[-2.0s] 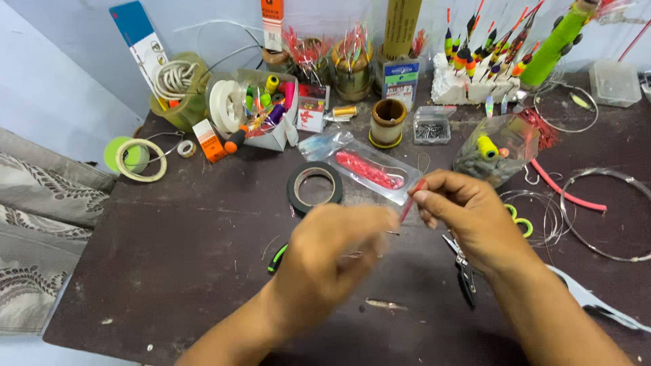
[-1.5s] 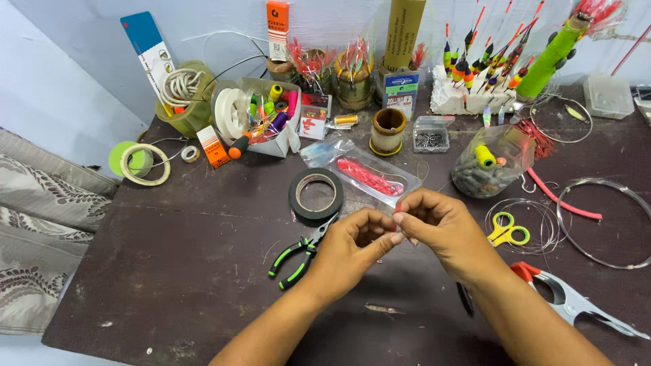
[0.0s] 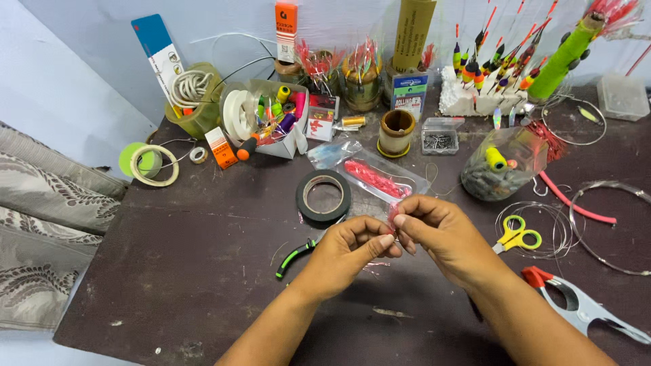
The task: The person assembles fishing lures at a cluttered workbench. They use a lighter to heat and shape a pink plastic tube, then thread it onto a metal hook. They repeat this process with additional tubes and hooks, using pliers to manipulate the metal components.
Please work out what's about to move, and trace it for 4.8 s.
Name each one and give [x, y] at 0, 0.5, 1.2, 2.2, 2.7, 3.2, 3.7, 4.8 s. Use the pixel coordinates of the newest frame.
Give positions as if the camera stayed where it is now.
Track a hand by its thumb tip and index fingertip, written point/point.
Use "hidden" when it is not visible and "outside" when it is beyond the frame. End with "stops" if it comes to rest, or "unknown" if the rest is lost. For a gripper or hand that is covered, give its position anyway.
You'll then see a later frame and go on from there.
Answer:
bundle of pink tinsel strands: [393, 220] [388, 227] [383, 229] [383, 229] [383, 232] [385, 238] [383, 244] [473, 177]
left hand: [395, 239]/[398, 236] [389, 227]/[390, 214] [374, 219]/[382, 218] [384, 228]/[385, 227] [378, 225]/[387, 214] [380, 234]/[384, 223] [379, 232]/[381, 230] [359, 231]/[361, 230]
right hand: [396, 220]/[392, 221] [388, 225]/[386, 226] [385, 229]/[382, 227] [387, 227]/[385, 220] [388, 229]/[385, 224] [386, 232]/[385, 228] [382, 233]/[381, 228] [498, 158]/[510, 158]

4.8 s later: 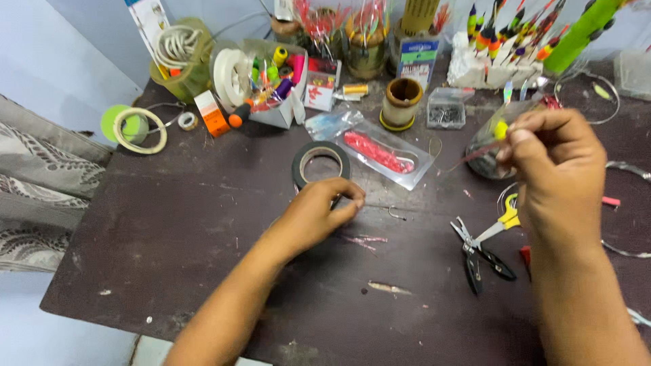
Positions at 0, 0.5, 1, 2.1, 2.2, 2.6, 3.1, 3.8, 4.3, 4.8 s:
bundle of pink tinsel strands: [485, 150] [475, 152] [448, 163] [402, 195] [400, 194] [405, 200] [377, 191] [405, 181] [409, 189] [407, 181]
left hand: [359, 205]/[361, 204] [373, 234]/[371, 235] [380, 230]/[381, 231] [413, 199]/[413, 193] [407, 199]/[407, 194] [407, 209]/[408, 199] [375, 170]/[382, 166] [382, 182]/[388, 179] [405, 197]/[411, 197] [412, 195]/[418, 198]
right hand: [515, 131]/[528, 131] [500, 135]/[509, 136] [468, 150]/[474, 148] [409, 191]/[402, 182] [405, 196]/[399, 187] [413, 186]/[409, 183] [378, 206]/[375, 201] [418, 178]/[410, 174] [415, 191]/[404, 180] [410, 182]/[406, 179]

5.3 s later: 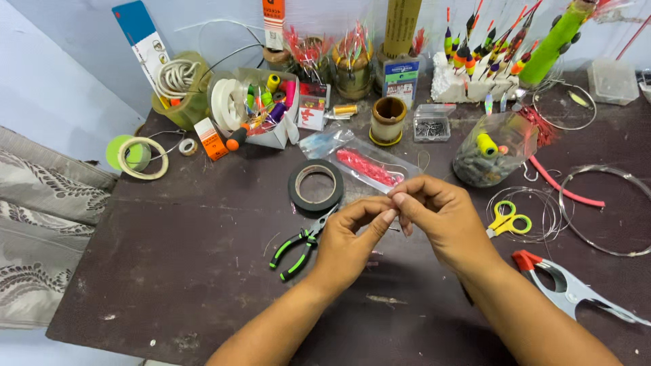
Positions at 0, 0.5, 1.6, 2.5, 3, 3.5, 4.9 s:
bundle of pink tinsel strands: [394, 204] [393, 210] [394, 211] [387, 221] [382, 219] [360, 262] [360, 262]
left hand: [395, 212]/[399, 212] [399, 220]/[400, 216] [399, 221]/[398, 215] [382, 216]/[386, 210] [376, 217]/[378, 221] [342, 185]/[349, 182] [370, 239]/[377, 240]
right hand: [395, 198]/[392, 195] [390, 202]/[393, 203] [392, 203]/[394, 203] [384, 213]/[382, 211] [375, 220]/[374, 220] [504, 144]/[510, 146] [456, 168]/[462, 169]

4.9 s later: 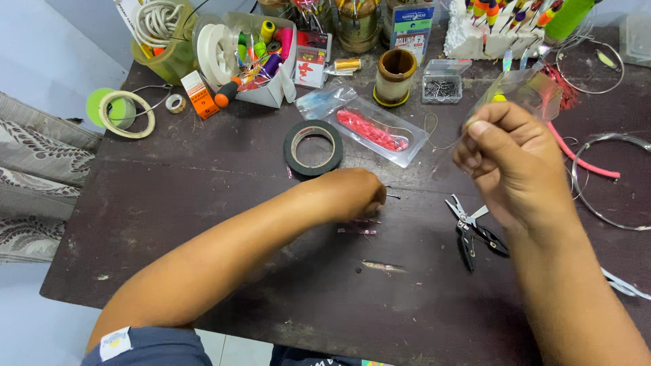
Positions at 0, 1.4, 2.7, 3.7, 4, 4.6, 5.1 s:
left hand: [370, 206]/[376, 207] [344, 240]/[338, 191] [329, 242]/[322, 197] [345, 234]/[346, 216] [346, 233]/[347, 219] [347, 229]/[347, 228] [345, 236]/[348, 227]
right hand: [472, 128]/[478, 130] [381, 213]/[380, 215] [343, 223]/[345, 222] [387, 220]/[381, 208] [367, 241]/[362, 218] [366, 232]/[369, 232] [380, 241]/[371, 217]

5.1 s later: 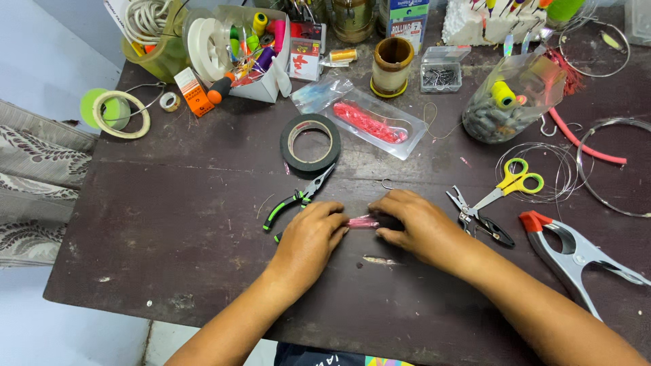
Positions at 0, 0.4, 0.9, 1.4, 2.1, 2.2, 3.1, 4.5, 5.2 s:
metal spring clamp with red tips: [575, 251] [575, 251] [575, 251] [575, 251] [575, 251] [575, 251] [575, 251] [567, 254] [440, 176]
left hand: [346, 231]/[348, 222] [348, 239]/[348, 200] [323, 234]/[324, 190] [325, 237]/[330, 190] [363, 239]/[348, 195] [365, 240]/[356, 196] [334, 208]/[322, 179] [345, 211]/[342, 203] [386, 214]/[366, 137]
right hand: [380, 235]/[371, 211] [373, 235]/[367, 210] [401, 228]/[397, 188] [389, 230]/[386, 188] [406, 224]/[403, 182] [401, 220]/[397, 178] [403, 191]/[399, 186] [536, 260]/[577, 248] [444, 179]/[454, 125]

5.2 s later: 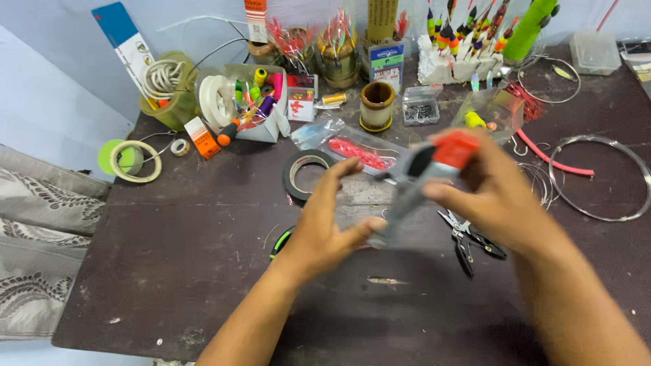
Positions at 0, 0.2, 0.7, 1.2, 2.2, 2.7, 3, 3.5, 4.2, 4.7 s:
metal spring clamp with red tips: [419, 183] [371, 165] [357, 170] [349, 178] [363, 179] [360, 175] [362, 178] [358, 173] [352, 180] [358, 185]
metal fishing hook: [384, 213] [384, 213] [384, 213] [384, 213] hidden hidden hidden hidden [427, 126] [411, 131]
left hand: [381, 223]/[358, 161] [388, 206]/[351, 136] [359, 197]/[338, 151] [350, 204]/[335, 160] [376, 203]/[352, 170] [374, 200]/[355, 173] [376, 204]/[355, 173] [369, 197]/[356, 162] [359, 204]/[357, 172] [358, 209]/[357, 178]
right hand: [427, 190]/[431, 145] [377, 168]/[384, 128] [360, 184]/[365, 140] [386, 167]/[378, 147] [394, 219]/[390, 217] [400, 218]/[396, 216] [395, 220]/[392, 219] [409, 206]/[405, 196] [445, 157]/[440, 142] [430, 149]/[422, 142]

